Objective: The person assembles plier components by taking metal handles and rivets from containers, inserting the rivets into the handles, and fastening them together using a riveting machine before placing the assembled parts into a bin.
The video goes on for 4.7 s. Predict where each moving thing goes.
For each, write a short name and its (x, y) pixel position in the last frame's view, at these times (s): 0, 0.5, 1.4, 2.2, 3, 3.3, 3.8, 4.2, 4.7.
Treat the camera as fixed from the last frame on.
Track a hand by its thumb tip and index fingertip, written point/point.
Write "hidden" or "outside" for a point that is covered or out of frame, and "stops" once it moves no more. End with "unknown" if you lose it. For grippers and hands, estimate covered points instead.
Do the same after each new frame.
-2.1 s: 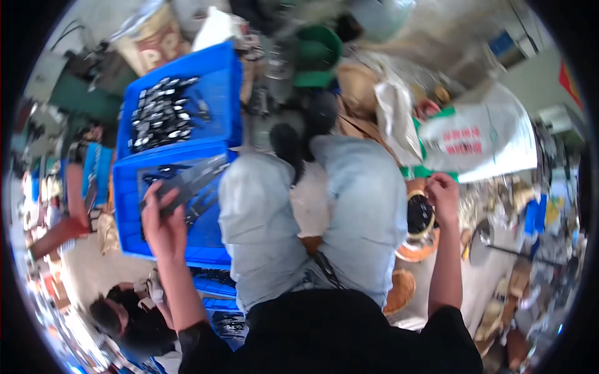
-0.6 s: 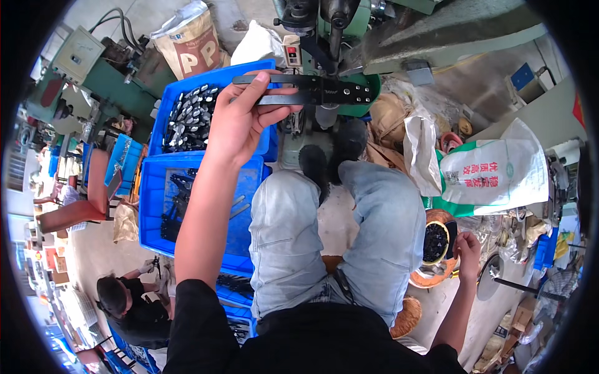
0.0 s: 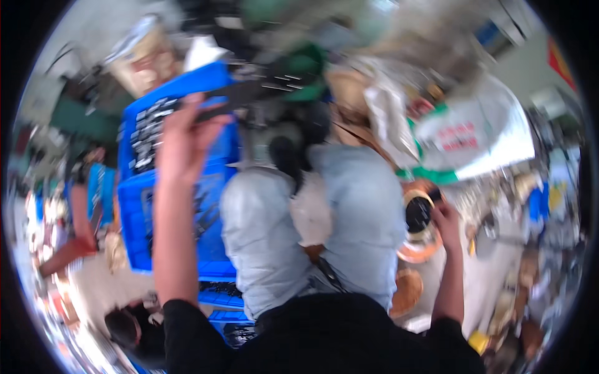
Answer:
black metal plier assembly: (251, 92) (216, 88) (218, 89) (241, 92) (243, 91) (234, 94) (166, 298) hidden hidden
black metal plier assembly: hidden hidden hidden hidden hidden hidden (176, 244) (194, 225) (186, 212)
left hand: (189, 96)/(204, 99) (176, 102)/(190, 96) (177, 103)/(190, 98) (195, 90)/(212, 98) unknown
right hand: (434, 208)/(434, 212) (415, 207)/(419, 205) (410, 202)/(414, 201) (299, 64)/(300, 64) (293, 55)/(295, 61) (383, 108)/(381, 105) (431, 173)/(431, 178) (431, 215)/(433, 212) (423, 218)/(425, 216)

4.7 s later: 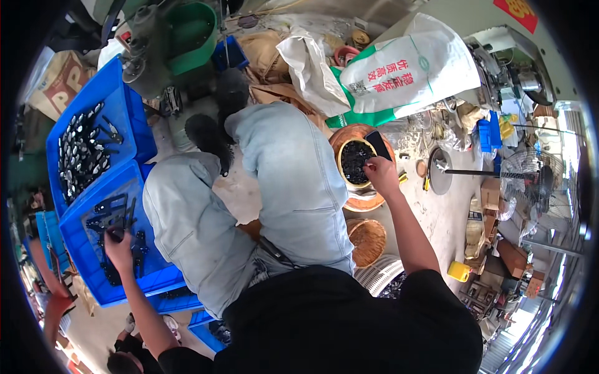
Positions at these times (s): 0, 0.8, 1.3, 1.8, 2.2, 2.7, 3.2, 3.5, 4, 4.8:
black metal plier assembly: (120, 229) (95, 231) (84, 107) (101, 91) (104, 90) (129, 80) (114, 84) (119, 79) (62, 237) hidden
left hand: (125, 233)/(116, 228) (76, 238)/(88, 230) (53, 121)/(72, 109) (70, 91)/(85, 96) (77, 89)/(89, 98) unknown
right hand: (366, 167)/(367, 164) (362, 164)/(365, 161) (365, 154)/(365, 152) (366, 135)/(365, 132) (205, 33)/(203, 35) (147, 42)/(153, 48) (140, 46)/(148, 51) (169, 35)/(171, 40) (357, 110)/(352, 106) (376, 168)/(380, 164)

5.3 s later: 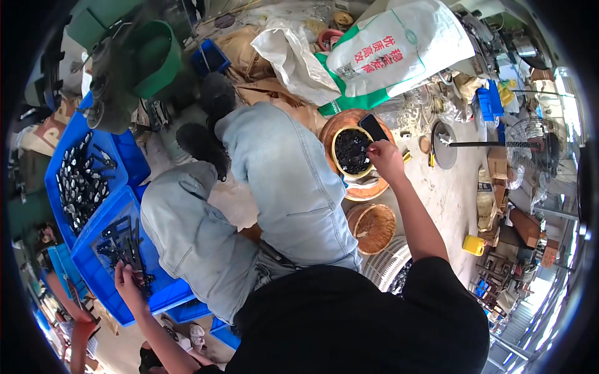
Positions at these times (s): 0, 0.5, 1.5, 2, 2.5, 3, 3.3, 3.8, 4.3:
black metal plier assembly: (134, 257) (130, 258) (73, 142) (82, 132) (88, 132) (68, 148) (111, 292) hidden hidden
left hand: (129, 265)/(126, 258) (132, 272)/(119, 258) (84, 164)/(56, 143) (82, 161)/(64, 126) (84, 162)/(69, 128) (78, 173)/(59, 143) (126, 302)/(106, 294) (144, 297)/(135, 296) (131, 271)/(123, 267)
right hand: (372, 153)/(372, 149) (364, 152)/(364, 150) (170, 74)/(173, 74) (104, 73)/(123, 60) (96, 89)/(110, 88) (205, 57)/(214, 62) (336, 96)/(340, 100) (364, 136)/(366, 134) (367, 156)/(372, 156)

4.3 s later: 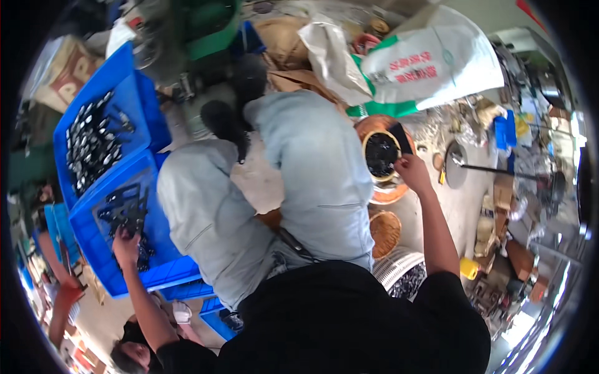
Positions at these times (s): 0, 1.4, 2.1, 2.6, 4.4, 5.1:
black metal plier assembly: (131, 227) (163, 229) (163, 207) (128, 89) (116, 86) hidden
left hand: (135, 235)/(126, 229) (152, 259)/(142, 237) (152, 230)/(139, 212) (99, 127)/(95, 102) (91, 121)/(89, 101) (150, 287)/(148, 285)
right hand: (396, 164)/(401, 165) (380, 151)/(380, 147) (395, 134)/(394, 133) (382, 33)/(379, 28) (336, 35)/(331, 36) (399, 136)/(402, 139)

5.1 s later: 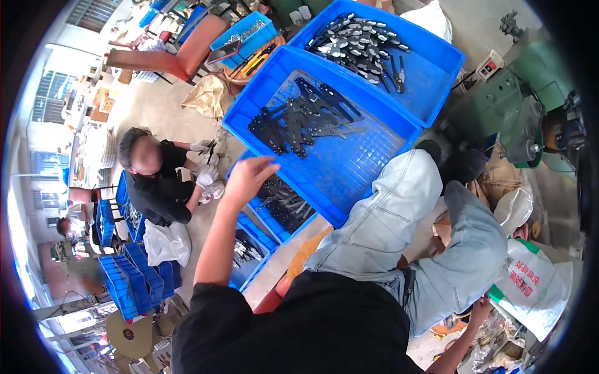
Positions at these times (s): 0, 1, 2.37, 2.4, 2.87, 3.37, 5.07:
black metal plier assembly: hidden (307, 136) (333, 160) (339, 161) (440, 139) (523, 129) (505, 126)
left hand: (278, 169)/(273, 163) (307, 150)/(305, 129) (331, 147)/(335, 147) (332, 147)/(338, 148) (421, 104)/(436, 111) (520, 106)/(518, 99) (499, 93)/(494, 88)
right hand: (479, 298)/(478, 302) (465, 307)/(464, 308) (481, 300)/(481, 302) (483, 300)/(483, 301) (527, 244)/(526, 239) (549, 199)/(550, 191) (545, 225)/(541, 219)

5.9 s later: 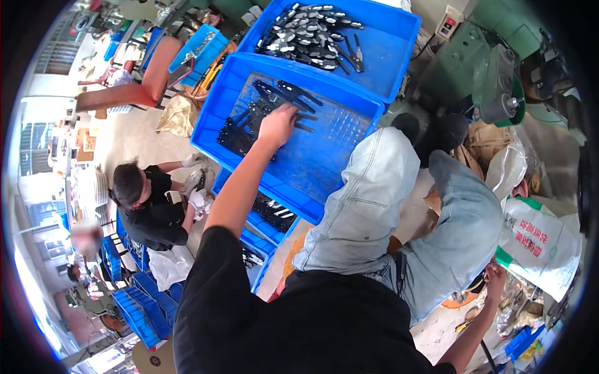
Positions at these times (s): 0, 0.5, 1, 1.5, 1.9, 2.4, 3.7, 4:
black metal plier assembly: (292, 94) (304, 105) (322, 129) (364, 168) (351, 154) (378, 174) (492, 84) (491, 85)
left hand: (292, 119)/(294, 111) (315, 116)/(319, 109) (274, 114)/(282, 92) (321, 135)/(355, 122) (324, 140)/(354, 136) (345, 154)/(365, 152) (454, 36)/(459, 36) (453, 37)/(454, 45)
right hand: (491, 265)/(489, 266) (474, 294)/(472, 295) (472, 280)/(472, 280) (471, 268)/(472, 267) (471, 265)/(473, 263) (471, 264)/(473, 264) (552, 160)/(543, 141) (531, 103)/(522, 95)

